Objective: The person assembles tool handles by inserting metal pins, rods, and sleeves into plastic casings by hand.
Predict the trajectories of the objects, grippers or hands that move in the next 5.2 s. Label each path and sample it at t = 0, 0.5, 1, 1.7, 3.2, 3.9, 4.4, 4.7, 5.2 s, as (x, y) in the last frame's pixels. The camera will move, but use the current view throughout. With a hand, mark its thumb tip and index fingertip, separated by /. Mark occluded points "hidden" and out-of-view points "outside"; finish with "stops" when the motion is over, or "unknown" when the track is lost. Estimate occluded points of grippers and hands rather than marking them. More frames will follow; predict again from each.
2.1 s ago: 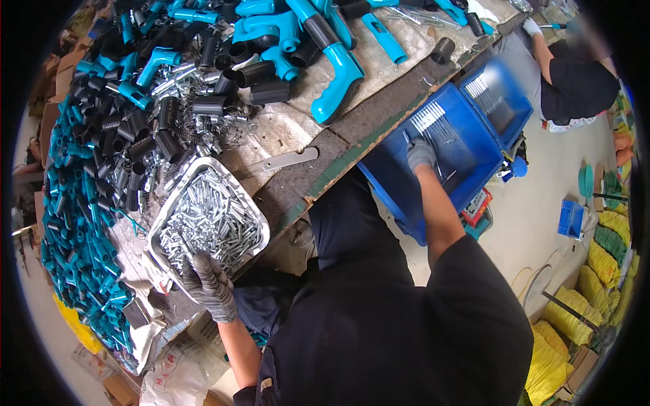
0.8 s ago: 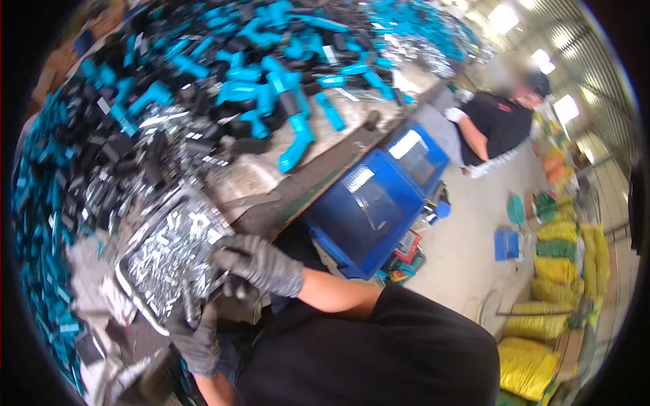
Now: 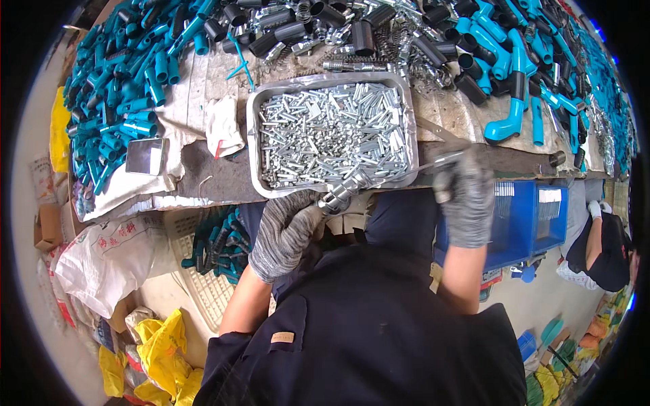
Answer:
slotted steel barrel: (335, 198) (357, 200) (365, 193) (344, 151) hidden hidden hidden hidden hidden
thin metal rod: (437, 162) (403, 175) hidden hidden hidden hidden hidden hidden hidden
teal slotted tube casing: hidden hidden hidden hidden (380, 197) (304, 151) (327, 148) (336, 146) (392, 152)
left hand: (326, 214)/(332, 208) (342, 216)/(348, 198) (353, 209)/(354, 202) (335, 156)/(332, 154) (332, 193)/(342, 204) (301, 176)/(301, 159) (323, 174)/(321, 155) (336, 171)/(324, 144) (388, 189)/(382, 162)
right hand: (469, 153)/(445, 150) (413, 171)/(397, 166) (409, 166)/(380, 163) outside (407, 174)/(394, 176) (371, 154)/(369, 140) (346, 153)/(345, 145) (348, 154)/(355, 145) (406, 153)/(375, 143)

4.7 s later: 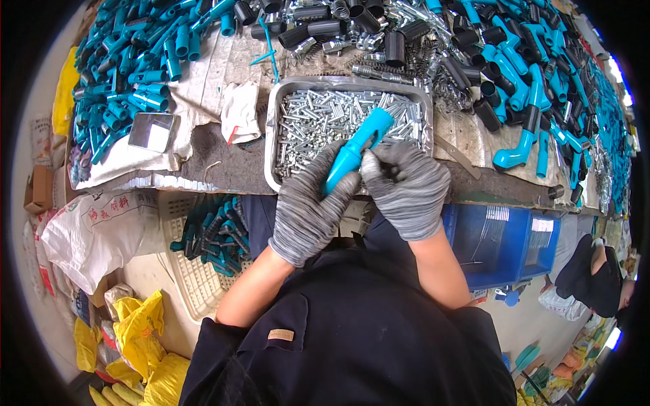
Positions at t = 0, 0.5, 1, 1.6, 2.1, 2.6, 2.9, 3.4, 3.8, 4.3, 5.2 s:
slotted steel barrel: hidden hidden (402, 220) (400, 238) (416, 226) (416, 234) (414, 239) (420, 253) (455, 192) (455, 219) (443, 246)
teal slotted tube casing: (357, 151) (413, 166) (437, 157) (395, 166) (421, 161) (409, 159) (413, 161) (431, 167) (489, 154) (478, 161) (456, 205)
black plastic sleeve: (395, 49) (395, 49) (395, 49) (395, 49) (395, 49) (395, 49) (395, 49) (395, 49) (395, 49) (399, 49) (466, 147)
left hand: (355, 176)/(345, 147) (406, 201)/(400, 173) (350, 144)/(345, 134) (385, 169)/(378, 160) (372, 146)/(366, 141) (379, 152)/(373, 147) (404, 162)/(399, 162) (432, 164)/(417, 155) (467, 202)/(449, 210) (397, 49)/(383, 44) (469, 168)/(465, 109)
right hand: (369, 160)/(377, 153) (428, 170)/(396, 154) (462, 150)/(423, 147) (418, 159)/(388, 164) (431, 160)/(408, 153) (431, 152)/(393, 149) (434, 154)/(389, 140) (462, 159)/(404, 141) (512, 158)/(477, 140) (494, 161)/(463, 157) (479, 180)/(436, 181)

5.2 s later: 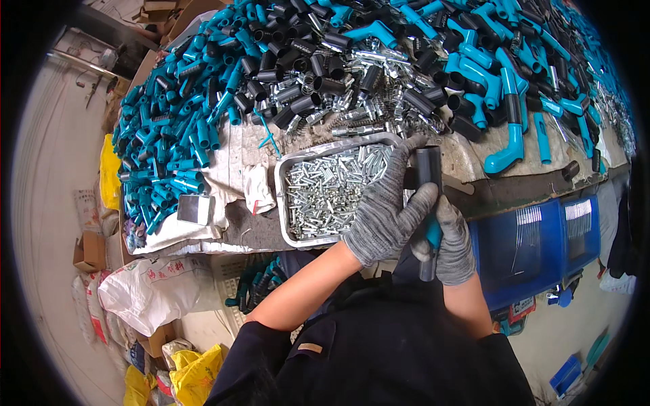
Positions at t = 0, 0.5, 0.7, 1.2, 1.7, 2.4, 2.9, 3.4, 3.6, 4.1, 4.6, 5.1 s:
slotted steel barrel: (428, 268) (443, 247) (445, 246) (446, 248) hidden hidden hidden hidden hidden (403, 307) (412, 297) (421, 287)
teal slotted tube casing: (434, 228) (434, 202) (437, 202) (435, 208) (432, 172) (441, 212) (423, 174) (414, 210) (410, 225) (392, 267) (377, 286) (408, 266)
black plastic sleeve: (429, 173) (434, 173) (436, 173) (433, 179) (435, 187) (449, 190) (428, 191) (406, 207) (395, 203) (380, 236) (359, 263) (401, 232)
metal coil spring: hidden hidden hidden (318, 62) (432, 150) hidden hidden hidden hidden hidden hidden hidden
teal pistol-grip handle: (375, 30) (375, 30) (375, 30) (375, 30) (375, 30) (388, 27) (381, 108) (368, 155) (359, 170) (347, 164) (309, 217) (356, 166)
left hand: (432, 192)/(417, 139) (339, 121)/(329, 121) (335, 120)/(326, 121) (337, 82)/(333, 76) (439, 149)/(415, 144) (373, 46)/(359, 25) (347, 128)/(350, 81) (345, 175)/(352, 124) (371, 153)/(344, 133) (318, 161)/(335, 159) (294, 127)/(349, 102) (306, 119)/(344, 112)
right hand: (447, 199)/(413, 212) (438, 177)/(430, 181) (441, 178)/(431, 183) (439, 184)/(427, 188) (433, 197)/(432, 180) (442, 198)/(440, 191) (428, 200)/(426, 186) (402, 224)/(411, 192) (385, 223)/(403, 189) (405, 235)/(355, 243) (382, 256)/(357, 254) (394, 250)/(369, 246)

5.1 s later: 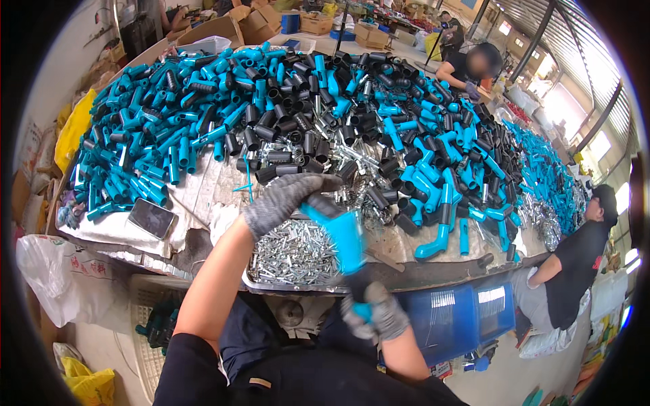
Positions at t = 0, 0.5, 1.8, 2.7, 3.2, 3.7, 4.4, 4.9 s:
slotted steel barrel: (370, 328) (374, 323) (381, 256) (349, 297) (337, 316) (346, 316) (348, 317) (336, 320)
teal slotted tube casing: (362, 310) (365, 293) (406, 270) (382, 303) (373, 318) (379, 319) (382, 315) (374, 313)
black plastic sleeve: (357, 284) (360, 266) (428, 281) (410, 307) (404, 318) (407, 323) (412, 315) (408, 302)
teal pistol-grip handle: (340, 228) (345, 218) (456, 291) (446, 320) (438, 337) (442, 341) (454, 329) (467, 299)
short metal nozzle: hidden hidden hidden (319, 292) (310, 321) (321, 316) (326, 319) hidden
left hand: (331, 184)/(345, 188) (337, 184)/(351, 195) (290, 181)/(287, 180) (319, 298)/(322, 284) (313, 326)/(313, 308) (325, 323)/(331, 296) (331, 324)/(338, 292) (329, 328)/(321, 316)
right hand: (358, 293)/(326, 295) (362, 280)/(338, 285) (405, 266)/(379, 253) (348, 302)/(349, 288) (344, 320)/(338, 308) (355, 320)/(346, 308) (357, 312)/(349, 306) (341, 316)/(348, 313)

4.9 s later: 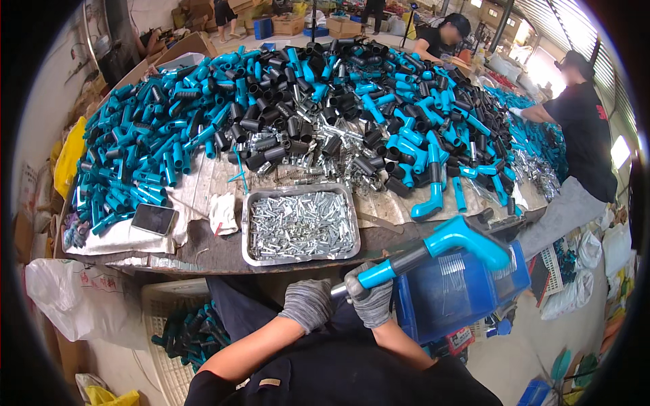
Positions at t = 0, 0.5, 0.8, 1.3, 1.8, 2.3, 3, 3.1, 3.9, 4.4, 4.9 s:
slotted steel barrel: (340, 290) (301, 290) (299, 297) hidden hidden hidden hidden hidden hidden hidden hidden
teal slotted tube casing: (376, 275) (319, 292) (309, 299) (305, 301) hidden hidden hidden hidden (161, 303) hidden hidden
black plastic sleeve: (408, 258) (341, 295) (318, 299) (312, 301) hidden hidden hidden hidden (150, 307) hidden hidden
teal pistol-grip handle: (463, 236) (372, 297) (333, 299) (326, 299) (315, 302) (300, 305) (304, 304) (304, 304) (135, 305) hidden hidden
left hand: (336, 302)/(326, 292) (300, 300)/(293, 288) (282, 281)/(280, 277) (283, 279)/(278, 269) (290, 287)/(283, 276) (339, 307)/(336, 291) (337, 317)/(335, 306) (336, 315)/(330, 309) (138, 291)/(137, 288) (213, 251)/(217, 255) (243, 241)/(242, 242)
right hand: (342, 282)/(350, 280) (367, 302)/(362, 295) (327, 305)/(333, 301) (320, 305)/(327, 300) (310, 306)/(317, 300) (309, 305)/(310, 292) (309, 303)/(314, 294) (321, 299)/(322, 295) (331, 284)/(322, 291) (358, 170)/(355, 166) (355, 139)/(363, 139)

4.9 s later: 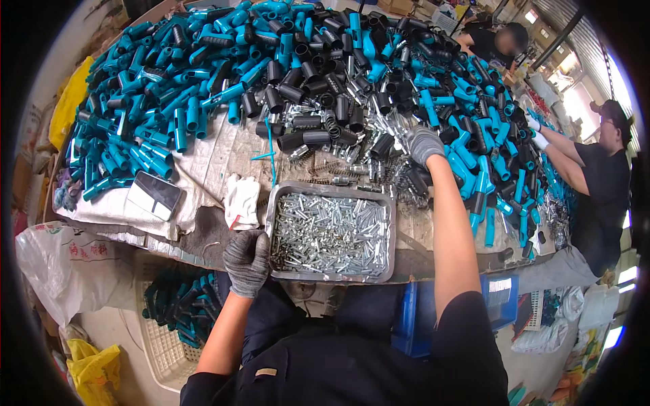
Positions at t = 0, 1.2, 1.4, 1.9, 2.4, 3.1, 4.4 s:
steel piston rod: hidden (261, 220) (273, 228) (257, 224) (259, 234) hidden hidden
slotted steel barrel: hidden hidden hidden (336, 165) (321, 260) (297, 251) (253, 217)
left hand: (263, 235)/(262, 235) (263, 233)/(261, 229) (267, 241)/(261, 237) (267, 229)/(257, 219) (287, 250)/(290, 235) (294, 265)/(284, 245) (262, 229)/(254, 220)
right hand: (407, 135)/(413, 136) (365, 86)/(369, 87) (349, 91)/(353, 88) (351, 182)/(348, 160) (332, 284)/(332, 259) (291, 244)/(294, 231) (271, 162)/(274, 154)

